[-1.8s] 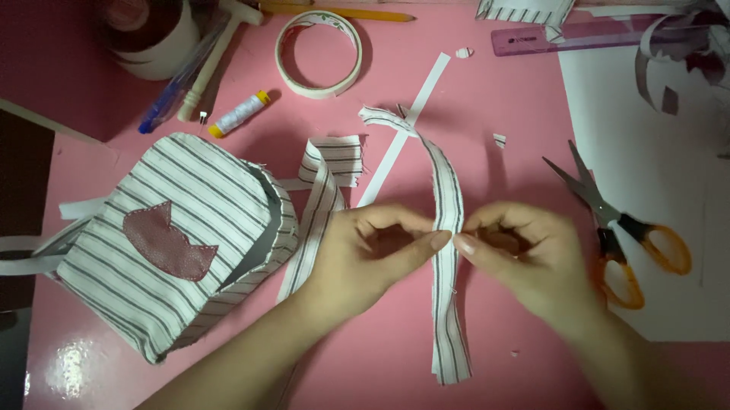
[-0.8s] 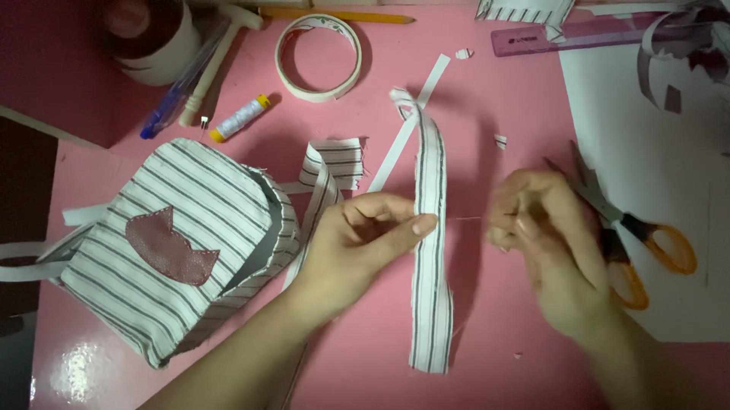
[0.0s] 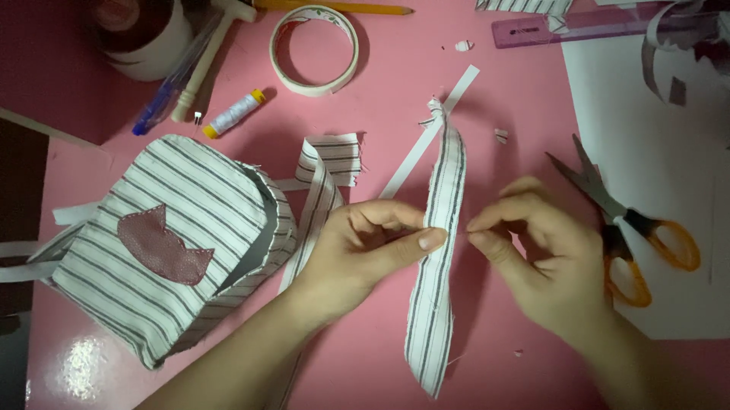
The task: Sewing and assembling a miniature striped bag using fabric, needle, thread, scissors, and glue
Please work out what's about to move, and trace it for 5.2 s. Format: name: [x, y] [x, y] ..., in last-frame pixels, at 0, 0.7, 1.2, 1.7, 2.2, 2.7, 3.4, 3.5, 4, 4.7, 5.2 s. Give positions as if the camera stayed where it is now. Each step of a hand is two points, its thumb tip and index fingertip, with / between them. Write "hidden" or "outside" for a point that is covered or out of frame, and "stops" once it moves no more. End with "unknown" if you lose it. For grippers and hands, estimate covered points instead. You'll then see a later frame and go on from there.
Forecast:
sewing needle with white thread: [467, 232] [482, 231] [463, 235] [453, 231] [445, 228] [443, 228] [449, 230] [451, 234] [443, 235] [445, 242] [557, 231]
right hand: [474, 230]/[475, 228] [499, 223]/[499, 221] [468, 228]/[471, 228] [458, 231]/[453, 229] [453, 231]/[441, 225] [451, 230]/[440, 227] [457, 237]/[454, 229] [457, 238]/[453, 238] [446, 248]/[450, 226] [459, 241]/[447, 244] [577, 213]/[576, 229]

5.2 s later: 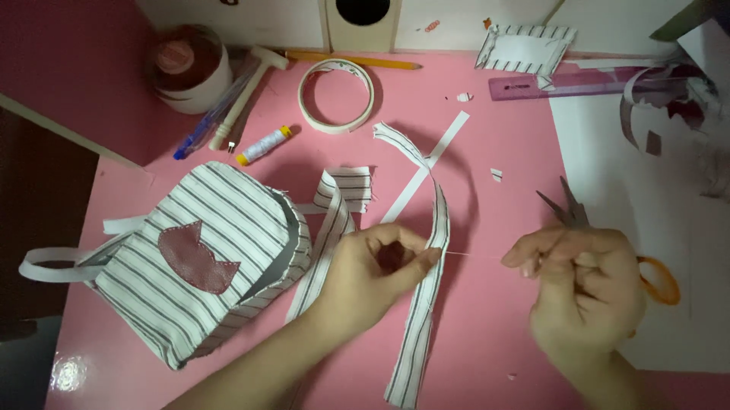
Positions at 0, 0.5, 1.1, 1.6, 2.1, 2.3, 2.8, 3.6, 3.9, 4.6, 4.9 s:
long striped fabric strap: [437, 245] [433, 239] [439, 244] [451, 256] [447, 255] [443, 249] [421, 229] [427, 233] [437, 240] [441, 245] [453, 249]
sewing needle with white thread: [541, 260] [445, 261] [449, 258] [448, 262] [448, 261] [443, 255] [438, 251] [461, 254] [452, 257] stops
left hand: [433, 253]/[426, 264] [432, 248]/[429, 256] [435, 253]/[432, 259] [434, 265]/[440, 258] [432, 262]/[440, 263] [426, 260]/[437, 252] [417, 237]/[417, 239] [426, 243]/[424, 246] [433, 250]/[430, 255] [435, 256]/[436, 253] [430, 264]/[437, 252]
right hand: [557, 245]/[556, 258] [458, 273]/[456, 270] [459, 273]/[455, 272] [456, 275]/[456, 278] [455, 273]/[455, 273] [446, 267]/[450, 273] [452, 271]/[449, 260] [470, 270]/[464, 251] [470, 276]/[465, 265] [469, 276]/[464, 269] [466, 277]/[458, 268]

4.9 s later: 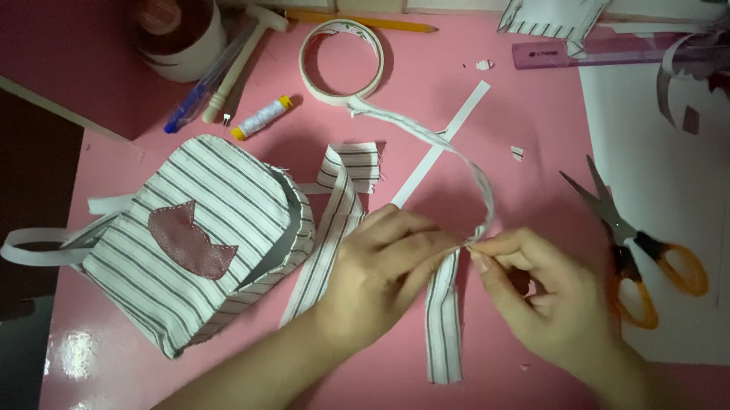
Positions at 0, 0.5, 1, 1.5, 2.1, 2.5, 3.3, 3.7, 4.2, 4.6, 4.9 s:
long striped fabric strap: [474, 236] [459, 229] [460, 232] [462, 240] [469, 244] [461, 235] [463, 235] [471, 235] [465, 235] [453, 223] [446, 215]
sewing needle with white thread: [468, 245] [469, 243] [478, 247] [486, 251] [508, 218] [545, 217] [516, 238] [529, 234] [526, 244] [536, 219] [485, 225]
left hand: [448, 252]/[456, 238] [447, 241]/[447, 236] [455, 247]/[449, 248] [460, 254]/[456, 255] [465, 259]/[458, 261] [458, 246]/[449, 252] [458, 248]/[458, 245] [460, 248]/[460, 245] [460, 245]/[459, 255] [450, 235]/[448, 236] [443, 230]/[438, 223]
right hand: [484, 265]/[476, 254] [473, 261]/[478, 260] [519, 219]/[507, 202] [491, 245]/[482, 248] [536, 203]/[527, 197] [562, 198]/[561, 211] [467, 261]/[468, 258] [481, 251]/[481, 244] [469, 260]/[473, 253] [531, 235]/[508, 210] [500, 240]/[497, 226]

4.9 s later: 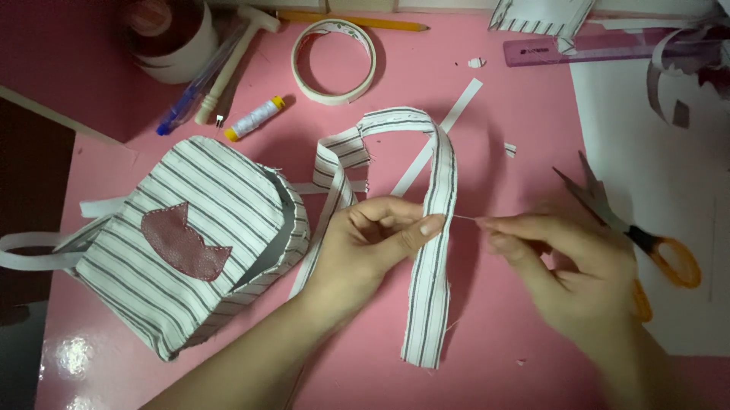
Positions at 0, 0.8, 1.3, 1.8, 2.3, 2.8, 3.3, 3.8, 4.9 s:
long striped fabric strap: [438, 212] [454, 231] [445, 228] [443, 230] [444, 233] [444, 224] [450, 227] [451, 231] [444, 220]
sewing needle with white thread: [477, 221] [468, 245] [457, 239] [453, 240] [451, 242] [453, 237] [458, 235] [568, 239] [526, 238]
left hand: [435, 227]/[430, 220] [446, 245]/[446, 243] [441, 236]/[440, 240] [440, 234]/[441, 244] [442, 240]/[435, 249] [439, 234]/[434, 238] [447, 239]/[441, 243] [446, 240]/[438, 251] [438, 229]/[435, 235]
right hand: [492, 236]/[489, 222] [473, 250]/[480, 238] [457, 244]/[453, 236] [458, 242]/[454, 232] [458, 243]/[453, 235] [458, 250]/[455, 230] [464, 245]/[466, 221] [581, 227]/[585, 242] [541, 232]/[538, 249]

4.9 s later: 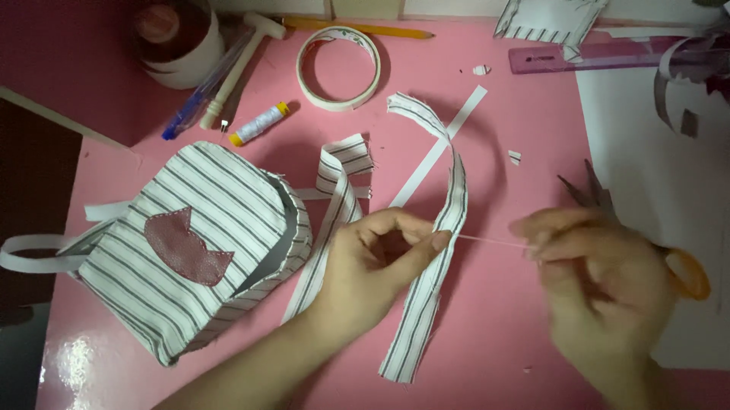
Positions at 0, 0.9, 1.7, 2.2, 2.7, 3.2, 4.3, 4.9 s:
long striped fabric strap: [448, 228] [453, 231] [451, 232] [478, 253] [486, 249] [495, 249] [484, 252] [479, 256]
sewing needle with white thread: [532, 248] [470, 250] [499, 246] [526, 250] [544, 240] [557, 236] [548, 243] [541, 249]
left hand: [441, 237]/[438, 243] [445, 246]/[442, 242] [446, 245]/[440, 240] [470, 278]/[464, 272] [478, 287]/[474, 293] [481, 285]/[475, 292] [473, 280]/[464, 274] [472, 282]/[465, 286]
right hand: [548, 242]/[544, 260] [489, 270]/[483, 258] [513, 252]/[502, 249] [490, 252]/[545, 248] [496, 249]/[563, 242] [508, 239]/[572, 236] [494, 262]/[563, 243] [486, 271]/[555, 246]

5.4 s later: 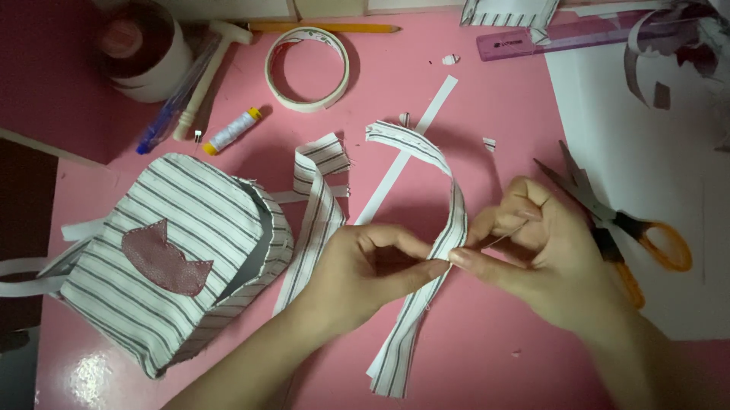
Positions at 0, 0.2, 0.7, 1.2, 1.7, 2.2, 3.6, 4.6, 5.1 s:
long striped fabric strap: [448, 245] [441, 241] [424, 228] [422, 227] [426, 230] [419, 223] [435, 235] [416, 220] [419, 223]
sewing needle with white thread: [508, 235] [515, 227] [481, 211] [495, 212] [454, 240] [452, 240] [437, 245] [435, 231] [434, 232]
left hand: [441, 268]/[440, 265] [435, 262]/[431, 260] [423, 242]/[418, 241] [423, 240]/[416, 241] [426, 246]/[420, 247] [418, 238]/[415, 237] [423, 247]/[427, 240] [414, 236]/[412, 229] [418, 239]/[414, 231]
right hand: [459, 258]/[520, 230] [465, 240]/[496, 224] [499, 209]/[475, 181] [510, 203]/[493, 154] [474, 242]/[465, 232] [458, 240]/[456, 239] [455, 256]/[449, 245] [453, 254]/[446, 232] [451, 252]/[446, 233]

